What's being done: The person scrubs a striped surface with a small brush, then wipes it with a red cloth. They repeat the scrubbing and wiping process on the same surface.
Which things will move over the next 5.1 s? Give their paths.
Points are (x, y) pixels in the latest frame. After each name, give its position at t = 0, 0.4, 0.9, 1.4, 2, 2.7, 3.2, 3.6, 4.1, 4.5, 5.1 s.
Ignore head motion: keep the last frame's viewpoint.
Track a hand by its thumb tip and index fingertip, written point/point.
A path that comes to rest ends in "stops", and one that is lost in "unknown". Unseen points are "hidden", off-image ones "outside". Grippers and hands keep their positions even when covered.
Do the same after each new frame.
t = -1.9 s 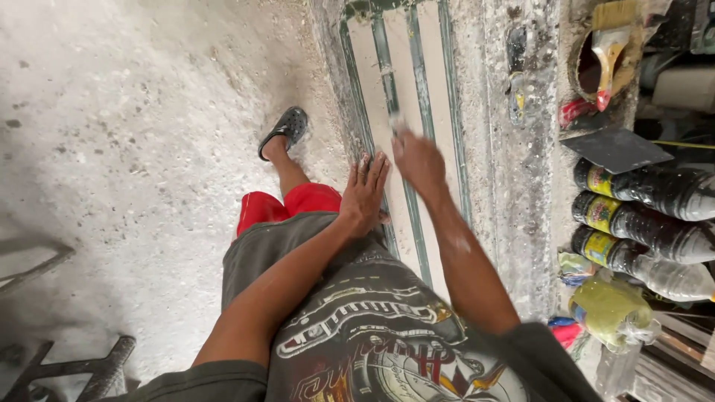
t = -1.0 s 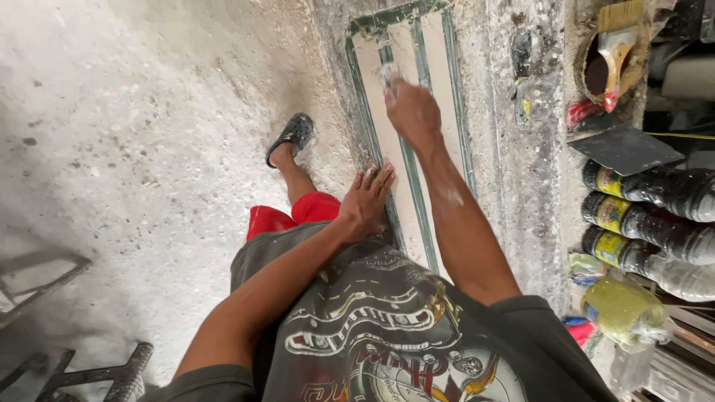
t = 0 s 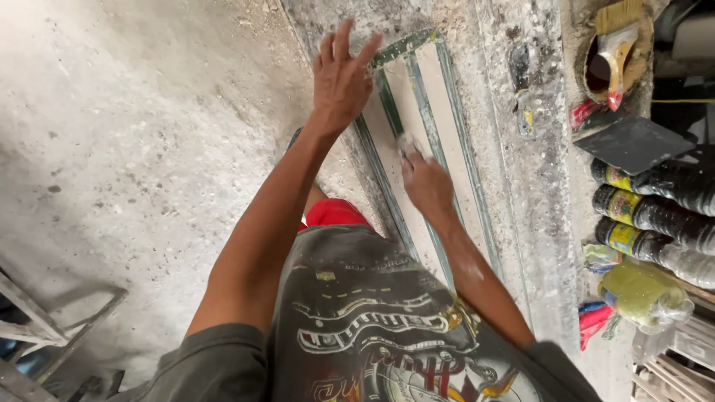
small metal scraper with dark handle: (408, 150) (387, 101) (383, 92) (387, 94) (401, 128) (425, 219) (381, 95) outside outside outside outside
left hand: (362, 75)/(378, 37) (364, 71)/(358, 70) (357, 78)/(338, 98) (347, 81)/(328, 102) (356, 109)/(364, 69) (382, 146)/(410, 126) (265, 33)/(251, 7) outside outside outside outside
right hand: (404, 158)/(409, 152) (384, 113)/(389, 102) (376, 109)/(380, 99) (380, 109)/(384, 98) (390, 145)/(393, 133) (417, 225)/(423, 212) (376, 115)/(378, 99) outside outside outside outside

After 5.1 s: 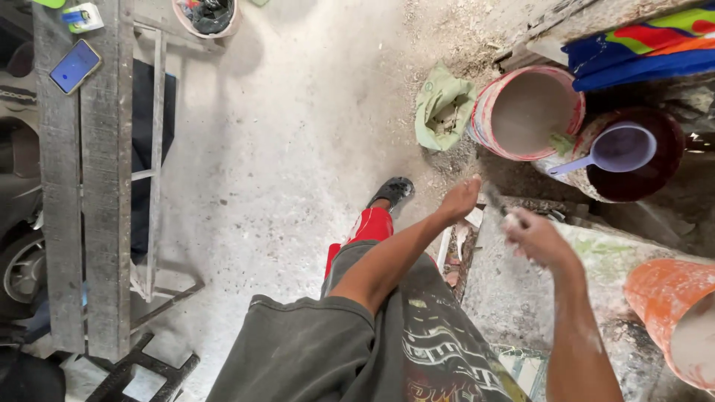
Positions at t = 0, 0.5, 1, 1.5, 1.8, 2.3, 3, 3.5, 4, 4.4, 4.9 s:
small metal scraper with dark handle: (502, 208) (478, 294) (351, 400) outside (245, 396) outside outside outside outside outside outside
left hand: (479, 178)/(473, 189) (419, 199)/(418, 197) (392, 221)/(395, 210) outside/(392, 393) outside outside outside outside outside outside outside
right hand: (510, 229)/(509, 215) (473, 300)/(471, 301) (351, 392)/(349, 394) outside (250, 390)/(246, 386) outside outside outside outside outside outside

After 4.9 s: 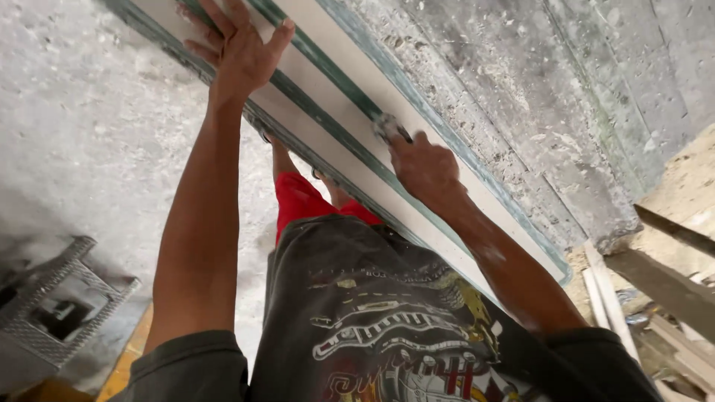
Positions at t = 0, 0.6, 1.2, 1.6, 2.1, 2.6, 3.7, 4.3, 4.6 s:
small metal scraper with dark handle: (393, 132) (405, 146) (334, 73) (329, 66) (294, 39) outside outside outside outside
left hand: (296, 32)/outside (286, 25)/outside outside outside outside outside (241, 22)/outside outside outside
right hand: (393, 153)/(398, 131) (400, 158)/(405, 136) (334, 90)/(334, 72) (322, 82)/(325, 64) (299, 59)/(297, 38) outside outside outside outside

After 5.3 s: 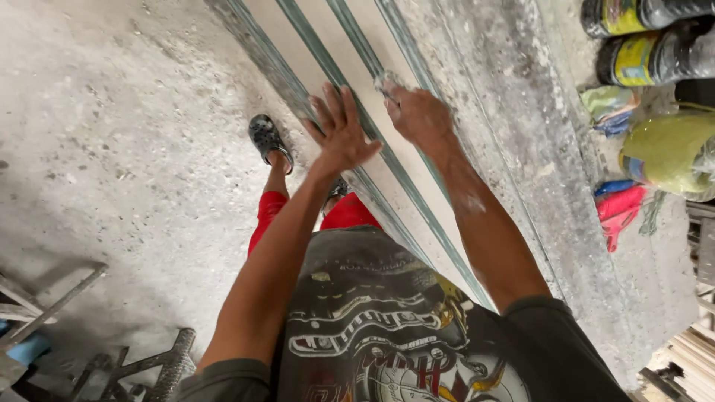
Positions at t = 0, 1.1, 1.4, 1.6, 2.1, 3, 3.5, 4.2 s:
small metal scraper with dark handle: (389, 89) outside (342, 21) outside outside outside outside outside
left hand: (381, 139)/(341, 90) (320, 42)/outside (317, 46)/outside (314, 45)/outside (311, 46)/outside (310, 46)/outside (311, 47)/outside (315, 49)/outside
right hand: (390, 105)/(389, 87) (340, 19)/(342, 4) (341, 32)/(345, 18) outside outside outside outside outside

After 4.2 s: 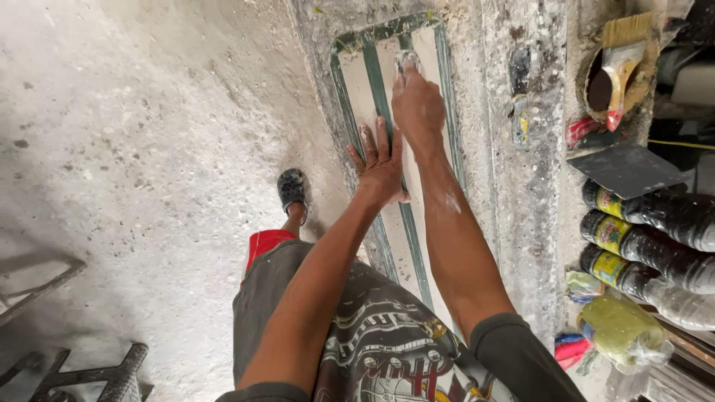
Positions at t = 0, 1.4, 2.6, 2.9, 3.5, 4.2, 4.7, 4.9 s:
small metal scraper with dark handle: (407, 67) (430, 158) (414, 78) (413, 54) (409, 47) (407, 44) (376, 80) (375, 69)
left hand: (406, 196)/(393, 127) (404, 198)/(396, 125) (404, 197)/(394, 126) (405, 195)/(394, 126) (403, 195)/(394, 124) (405, 194)/(395, 124) (409, 184)/(394, 131) (409, 174)/(397, 131)
right hand: (399, 75)/(408, 63) (421, 165)/(427, 167) (412, 87)/(418, 70) (411, 68)/(417, 52) (403, 60)/(409, 48) (401, 59)/(411, 40) (368, 90)/(370, 76) (367, 79)/(369, 64)

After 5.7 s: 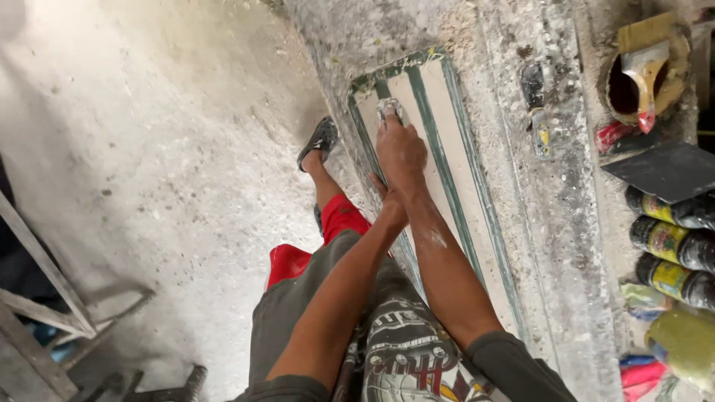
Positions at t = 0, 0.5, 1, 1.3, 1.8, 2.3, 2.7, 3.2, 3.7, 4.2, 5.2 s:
small metal scraper with dark handle: (390, 113) (429, 145) (334, 103) (341, 95) (350, 86) (350, 86) (364, 79) (369, 82) (399, 70) (396, 65) (373, 66)
left hand: (424, 193)/(408, 169) (346, 169)/(356, 151) (337, 90)/(316, 84) (373, 116)/(365, 109) (382, 115)/(384, 107) (375, 118)/(366, 114) (411, 112)/(385, 95) (401, 74)/(385, 63) (404, 112)/(399, 99) (422, 103)/(424, 90) (432, 60)/(445, 72)
right hand: (381, 124)/(385, 111) (422, 148)/(432, 136) (324, 104)/(340, 101) (329, 86)/(346, 92) (337, 75)/(352, 83) (341, 73)/(359, 86) (355, 69)/(369, 80) (366, 72)/(381, 83) (394, 56)/(397, 67) (393, 53)/(409, 67) (363, 54)/(381, 65)

